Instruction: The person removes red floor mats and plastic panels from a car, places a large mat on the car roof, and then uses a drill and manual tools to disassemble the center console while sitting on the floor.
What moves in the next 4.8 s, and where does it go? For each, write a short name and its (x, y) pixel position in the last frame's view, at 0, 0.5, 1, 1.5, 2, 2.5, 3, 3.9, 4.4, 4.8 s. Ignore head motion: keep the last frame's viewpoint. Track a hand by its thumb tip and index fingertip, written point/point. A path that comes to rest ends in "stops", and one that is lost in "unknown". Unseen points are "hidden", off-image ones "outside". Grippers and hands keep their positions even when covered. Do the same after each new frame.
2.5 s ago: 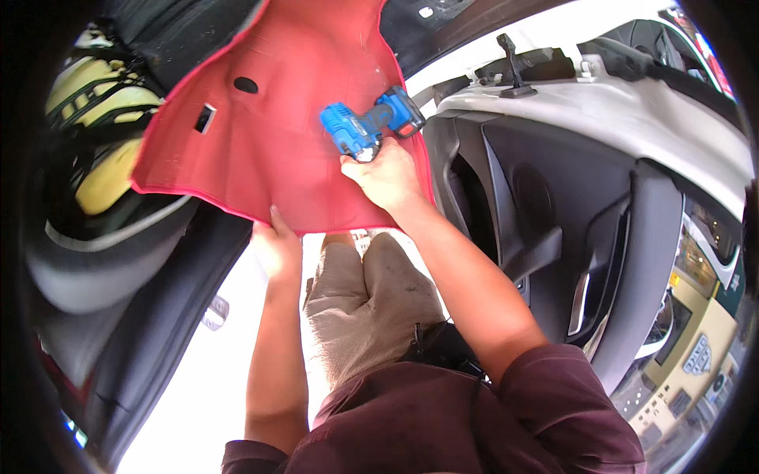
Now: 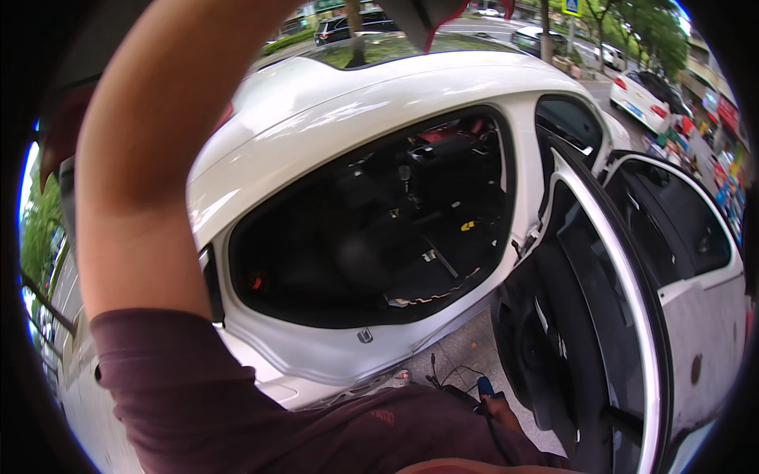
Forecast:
red and grey floor mat: hidden (382, 73) (347, 122) (332, 121) (388, 114) (408, 8) (349, 55) hidden hidden hidden
blue cordless drill: (485, 387) (486, 398) (478, 382) (484, 388) (488, 370) (487, 348) (479, 343) (453, 283) (464, 246) (480, 236)
right hand: (481, 397)/(486, 403) (476, 404)/(482, 413) (471, 387)/(473, 397) (474, 394)/(485, 401) (482, 375)/(484, 385) (484, 354)/(489, 361) (478, 349)/(486, 349) (446, 289)/(450, 293) (461, 252)/(466, 255) (475, 243)/(480, 245)

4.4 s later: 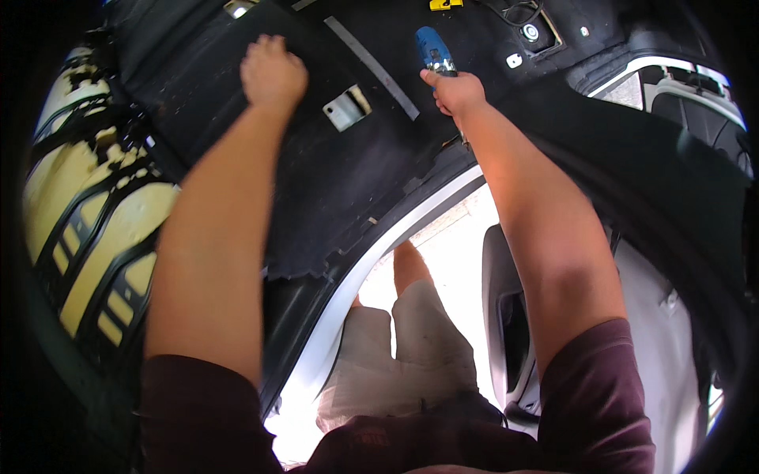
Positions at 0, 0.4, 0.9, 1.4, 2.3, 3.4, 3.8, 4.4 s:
blue cordless drill: (435, 53) (476, 32) (471, 43) (439, 17) outside stops
left hand: (294, 50)/(283, 35) (258, 26)/(245, 9) (252, 40)/(243, 16) (255, 45)/(243, 19) (261, 50)/(247, 25) outside stops
right hand: (429, 76)/(442, 85) (463, 48)/(474, 54) (503, 38)/(494, 29) outside unknown

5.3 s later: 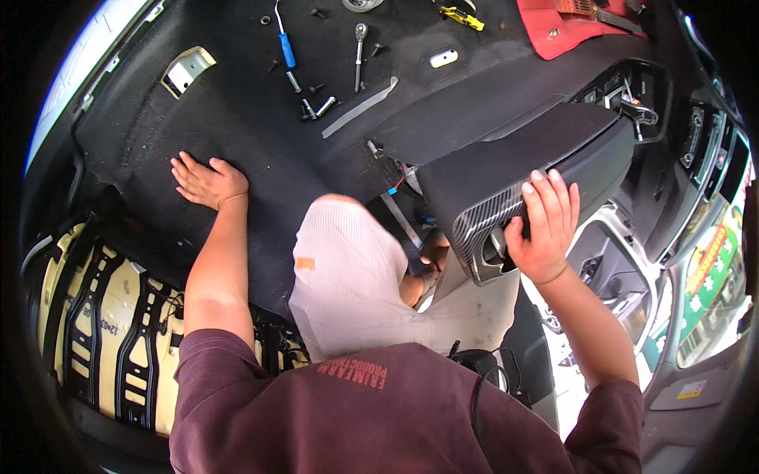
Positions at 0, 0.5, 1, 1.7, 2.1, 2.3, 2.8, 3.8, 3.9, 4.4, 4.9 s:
metal socket: (293, 82) (293, 82) (302, 77) (318, 69) (422, 199) hidden hidden hidden hidden hidden hidden
left hand: (212, 156)/(182, 151) (209, 158)/(179, 154) (295, 113)/(302, 97) (329, 65)/(324, 61) (419, 184)/(425, 179) (422, 175)/(427, 170) (436, 159)/(441, 162) (455, 155)/(463, 154) (455, 155)/(464, 153) (451, 147)/(461, 147) (444, 143)/(455, 143)
right hand: (524, 214)/(527, 183) (528, 212)/(530, 183) (531, 208)/(534, 182) (530, 212)/(533, 188) (526, 216)/(538, 196) (525, 213)/(537, 193) (525, 196)/(535, 176) stops

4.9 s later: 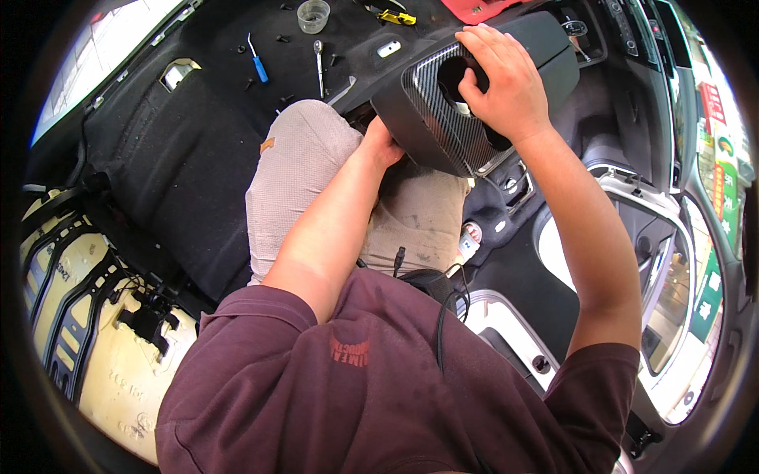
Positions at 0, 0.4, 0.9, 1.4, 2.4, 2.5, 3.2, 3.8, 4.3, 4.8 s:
left hand: (404, 103)/(415, 103) (401, 106)/(413, 116) (399, 103)/(412, 114) (411, 114)/(417, 117) (410, 117)/(412, 119) (410, 117)/(413, 119) (415, 123)/(416, 123) (416, 124)/(416, 124) (361, 133)/(374, 128) (318, 68)/(303, 72)

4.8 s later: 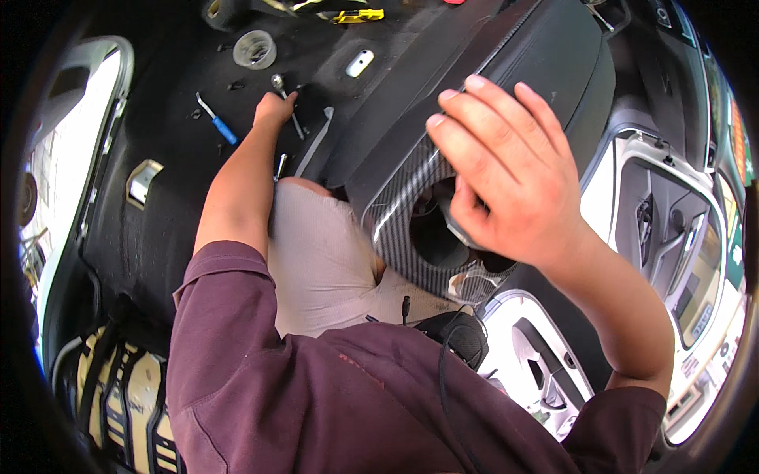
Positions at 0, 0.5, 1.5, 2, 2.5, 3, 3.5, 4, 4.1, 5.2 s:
metal ratchet wrench: (289, 108) (238, 146) (477, 364) (465, 367) (444, 381) (437, 303) (445, 299) (429, 311) (418, 316) (399, 266)
metal socket: hidden hidden (452, 376) (443, 397) (435, 341) (424, 276) hidden hidden hidden (362, 212)
left hand: (291, 96)/(277, 103) (211, 119)/(233, 125) (450, 374)/(484, 356) (453, 387)/(459, 395) (432, 374)/(434, 362) (428, 299)/(425, 287) (451, 351)/(443, 325) (444, 370)/(436, 335) (443, 368)/(430, 344) (341, 217)/(361, 229)
right hand: (482, 169)/(444, 126) (463, 179)/(456, 126) (498, 389)/(488, 378) (474, 378)/(467, 373) (449, 405)/(453, 396) (435, 344)/(428, 337) (442, 307)/(444, 303) (424, 313)/(414, 302) (417, 314)/(407, 301) (404, 288)/(404, 272)

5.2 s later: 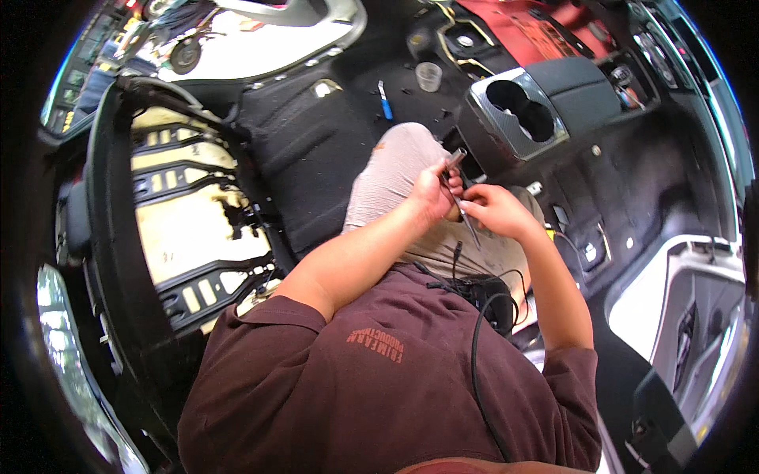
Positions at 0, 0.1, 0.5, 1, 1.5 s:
metal ratchet wrench: (463, 211) (462, 206) (474, 207) (554, 242) (576, 342)
metal socket: (455, 158) (459, 159) (474, 175) (554, 214) (594, 327)
left hand: (441, 158)/(450, 167) (446, 157)/(453, 162) (467, 175)/(474, 172) (387, 127)/(396, 119) (373, 91)/(382, 105)
right hand: (463, 207)/(466, 206) (457, 208)/(459, 208) (470, 220)/(470, 225) (547, 264)/(545, 263) (564, 348)/(564, 346)

